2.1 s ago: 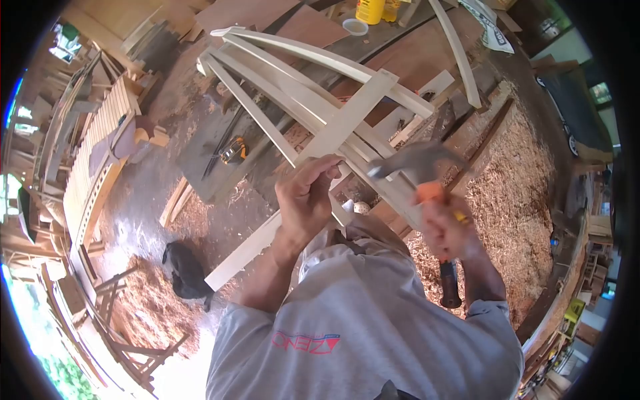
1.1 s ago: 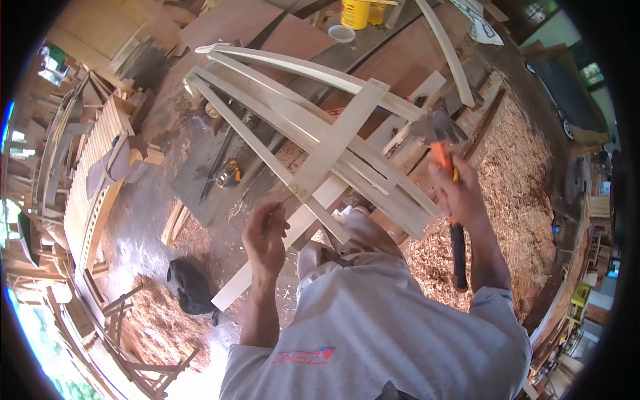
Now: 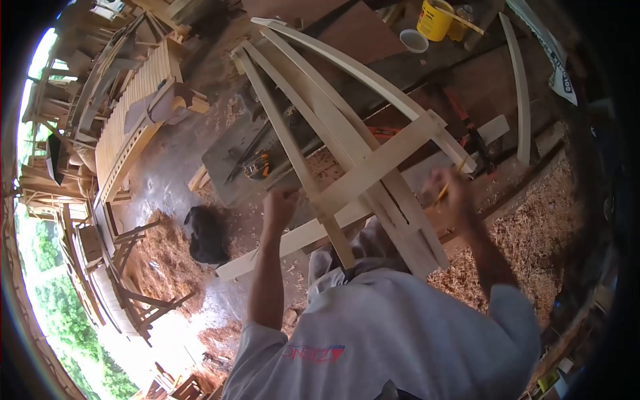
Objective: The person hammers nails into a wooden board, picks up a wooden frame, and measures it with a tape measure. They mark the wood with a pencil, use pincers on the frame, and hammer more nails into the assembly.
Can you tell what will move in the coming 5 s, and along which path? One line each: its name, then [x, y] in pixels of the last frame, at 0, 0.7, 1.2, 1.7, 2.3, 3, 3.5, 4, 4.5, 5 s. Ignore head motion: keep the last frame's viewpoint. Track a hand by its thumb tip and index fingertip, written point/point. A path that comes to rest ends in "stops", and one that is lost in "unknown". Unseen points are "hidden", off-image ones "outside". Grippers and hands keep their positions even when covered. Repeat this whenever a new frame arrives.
claw hammer with orange and black handle: [464, 120] [464, 120] [464, 120] [464, 120] [464, 120] [464, 120] [464, 120] [464, 120] [464, 120] [458, 97]
curved wooden slat frame with crosspiece: [345, 142] [351, 134] [343, 126] [362, 116] [361, 117] [353, 128] [355, 131] [363, 130] [356, 143] [356, 143]
yellow pencil: [449, 183] [438, 239] hidden hidden [463, 241] [462, 245] [467, 240] [468, 232] [476, 216] [457, 99]
left hand: [294, 192]/[294, 185] [310, 170]/[320, 162] [323, 155]/[315, 149] [343, 140]/[325, 132] [314, 136]/[320, 129] [300, 92]/[305, 90] [302, 114]/[296, 102] [274, 149]/[272, 142] [368, 158]/[371, 152] [340, 194]/[345, 187]
right hand: [425, 181]/[433, 174] [405, 247]/[438, 214] [412, 258]/[433, 219] [433, 255]/[445, 226] [433, 264]/[458, 215] [431, 265]/[466, 216] [436, 264]/[470, 214] [440, 257]/[469, 212] [448, 229]/[476, 197] [454, 108]/[461, 109]

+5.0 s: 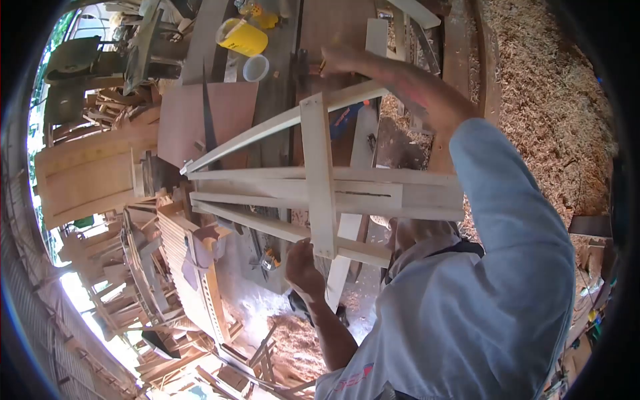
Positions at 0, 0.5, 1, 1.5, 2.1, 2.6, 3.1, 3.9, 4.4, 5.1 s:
claw hammer with orange and black handle: [316, 68] [431, 60] [388, 239] [384, 233] [389, 229] [376, 233] [385, 231] [384, 227] [414, 228] [410, 223]
yellow pencil: [323, 65] [359, 143] [397, 259] [391, 245] [398, 239] [377, 239] [384, 243] [395, 239] hidden hidden
left hand: [308, 246]/[306, 239] [328, 188]/[331, 183] [340, 172]/[342, 169] [338, 171]/[339, 168] [341, 173]/[338, 172] [339, 174]/[337, 174] [337, 174]/[335, 174] [332, 208]/[305, 186] stops
right hand: [329, 75]/[336, 66] [421, 57]/[422, 54] [390, 244]/[382, 248] [387, 230]/[379, 238] [390, 225]/[383, 230] [373, 228]/[368, 229] [379, 231]/[376, 231] [395, 225]/[381, 221] [403, 221]/[398, 223] [401, 214]/[395, 216]

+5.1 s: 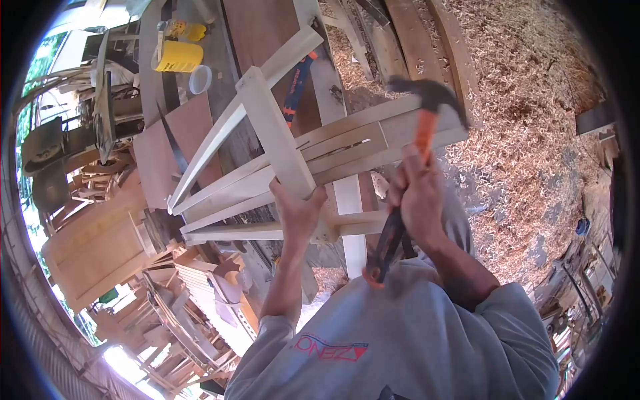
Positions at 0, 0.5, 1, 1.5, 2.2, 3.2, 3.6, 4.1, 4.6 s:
claw hammer with orange and black handle: [416, 165] [364, 193] [390, 116] [399, 150] [359, 130] [377, 163] [377, 173] [379, 179] [398, 187]
curved wooden slat frame with crosspiece: [282, 170] [282, 169] [276, 176] [268, 174] [285, 169] [290, 173] [290, 169] stops
yellow pencil: hidden hidden hidden [403, 143] [365, 130] [434, 136] [441, 151] [445, 164] [463, 177]
left hand: [320, 186]/[287, 171] [321, 185]/[287, 171] [304, 186]/[289, 178] [243, 126]/[223, 127] [284, 68]/[265, 65] [314, 65]/[296, 67] [309, 52]/[290, 60] [319, 64]/[298, 70] [314, 52]/[294, 55]
right hand: [397, 150]/[391, 157] [349, 186]/[349, 195] [352, 104]/[368, 114] [401, 156]/[397, 143] [372, 135]/[376, 118] [432, 150]/[427, 130] [425, 153]/[419, 133] [443, 188]/[444, 171] [462, 192]/[464, 178]

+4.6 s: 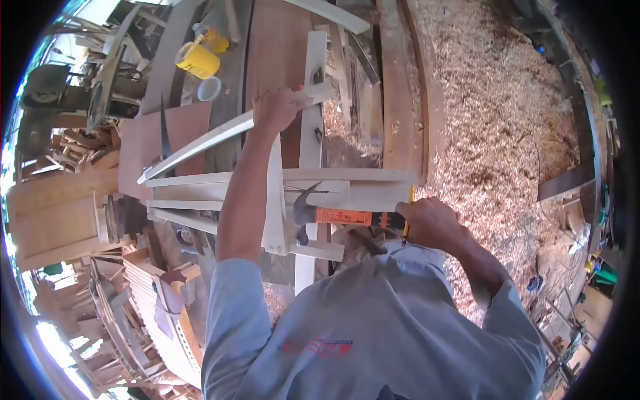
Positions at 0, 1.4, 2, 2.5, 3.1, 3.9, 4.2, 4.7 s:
claw hammer with orange and black handle: [353, 217] [321, 101] [304, 61] [299, 69] stops
curved wooden slat frame with crosspiece: [268, 190] [266, 187] [266, 187] [266, 187] [266, 183] [290, 193] [289, 197] [285, 196]
yellow pencil: [408, 213] hidden hidden [367, 216] hidden hidden hidden [456, 193]
small metal nail: hidden hidden hidden [333, 220] [431, 123] hidden hidden [440, 181]
left hand: [312, 97]/[295, 94] [284, 252]/[273, 246] [278, 299]/[275, 296] [325, 224]/[316, 225] [296, 214]/[265, 205] [318, 224]/[291, 211] [322, 232]/[297, 218] [321, 234]/[296, 218]
right hand: [405, 225]/[409, 215] [335, 143]/[352, 144] [283, 62]/[306, 66] [331, 231]/[329, 216] [463, 116]/[457, 118] [440, 146]/[436, 150] [442, 155]/[436, 159] [430, 189]/[432, 190]

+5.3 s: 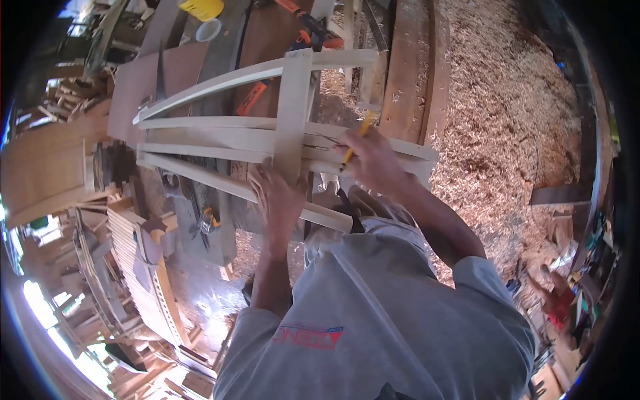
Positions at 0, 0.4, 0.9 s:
yellow pencil: [356, 142] [341, 141] [338, 143]
right hand: [345, 150]/[344, 143] [330, 153]/[331, 141] [324, 164]/[322, 146]

